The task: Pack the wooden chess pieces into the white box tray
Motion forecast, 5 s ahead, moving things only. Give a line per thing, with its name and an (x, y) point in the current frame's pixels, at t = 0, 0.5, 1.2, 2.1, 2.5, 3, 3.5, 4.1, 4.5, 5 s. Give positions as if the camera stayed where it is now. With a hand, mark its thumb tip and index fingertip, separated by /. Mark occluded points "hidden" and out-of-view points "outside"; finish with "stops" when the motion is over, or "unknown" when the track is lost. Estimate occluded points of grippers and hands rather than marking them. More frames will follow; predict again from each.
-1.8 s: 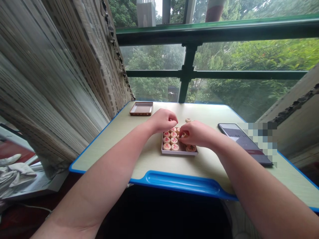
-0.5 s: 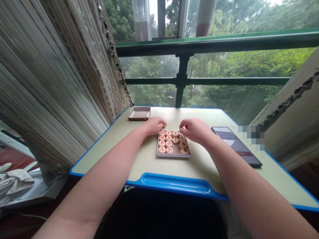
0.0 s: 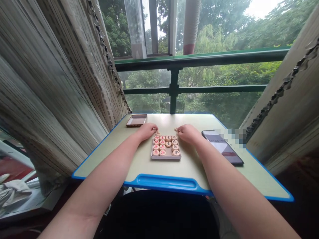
round wooden chess piece: (156, 129) (159, 128) (165, 132) (168, 143) stops
left hand: (156, 130)/(158, 131) (162, 129)/(162, 126) (164, 135)/(167, 131) (167, 144)/(169, 140) (169, 145)/(171, 139) (170, 145)/(170, 142) (170, 145)/(170, 141) (169, 146)/(170, 141) (164, 134)/(167, 135) (169, 133)/(167, 126)
right hand: (180, 132)/(177, 131) (184, 133)/(181, 129) (178, 131)/(176, 127) (181, 131)/(182, 131) (181, 131)/(182, 132) (180, 130)/(181, 131) (180, 130)/(181, 131) (179, 130)/(181, 131) (180, 129)/(181, 130) (170, 131)/(172, 130)

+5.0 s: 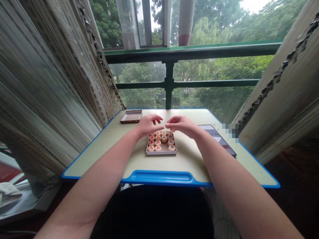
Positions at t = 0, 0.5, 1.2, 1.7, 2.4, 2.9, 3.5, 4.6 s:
round wooden chess piece: (168, 125) (166, 125) (163, 122) (166, 125) (164, 143) stops
left hand: (164, 128)/(163, 121) (166, 130)/(165, 125) (164, 125)/(162, 121) (163, 129)/(164, 125) (158, 128)/(162, 127) (158, 128)/(162, 128) (159, 127)/(162, 128) (152, 129)/(155, 129)
right hand: (165, 126)/(167, 125) (167, 125)/(167, 124) (166, 126)/(164, 121) (166, 128)/(167, 125) (170, 143)/(164, 141) (169, 142)/(165, 143) (164, 147)/(166, 144) (165, 145)/(163, 144)

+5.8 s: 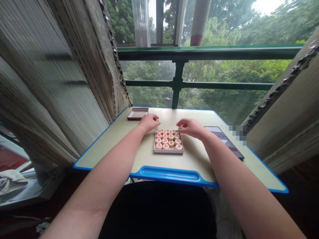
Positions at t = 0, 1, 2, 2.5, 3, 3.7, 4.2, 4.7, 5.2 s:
round wooden chess piece: (180, 127) (171, 138) (171, 140) stops
round wooden chess piece: hidden hidden hidden hidden hidden hidden hidden (158, 123) (170, 122)
left hand: (160, 123)/(159, 119) (163, 125)/(162, 124) (163, 127)/(162, 125) (163, 127)/(162, 125) (163, 127)/(162, 125) (163, 126)/(162, 125) (163, 126)/(162, 125) (165, 126)/(164, 123) (173, 126)/(172, 121)
right hand: (180, 131)/(177, 127) (176, 142)/(167, 143) (175, 141)/(167, 142) (173, 143)/(168, 142) (174, 145)/(170, 142) (174, 144)/(170, 141) (173, 144)/(170, 143) (171, 144)/(169, 140) (173, 121)/(172, 125)

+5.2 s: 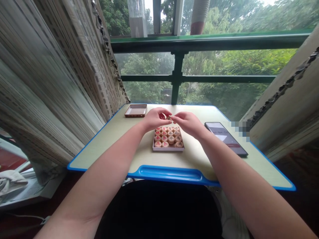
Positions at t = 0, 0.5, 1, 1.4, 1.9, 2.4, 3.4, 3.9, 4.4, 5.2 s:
round wooden chess piece: (169, 118) (173, 118) (174, 115) (175, 119) (171, 143) stops
left hand: (172, 123)/(172, 117) (177, 124)/(174, 116) (176, 119)/(174, 116) (174, 121)/(173, 118) (163, 119)/(164, 120) (165, 119)/(165, 121) (165, 119)/(164, 121) (165, 120)/(164, 122) stops
right hand: (172, 117)/(172, 121) (176, 117)/(176, 121) (177, 120)/(175, 116) (175, 122)/(174, 119) (177, 146)/(172, 140) (178, 147)/(174, 144) (173, 145)/(173, 144) (176, 144)/(175, 144) stops

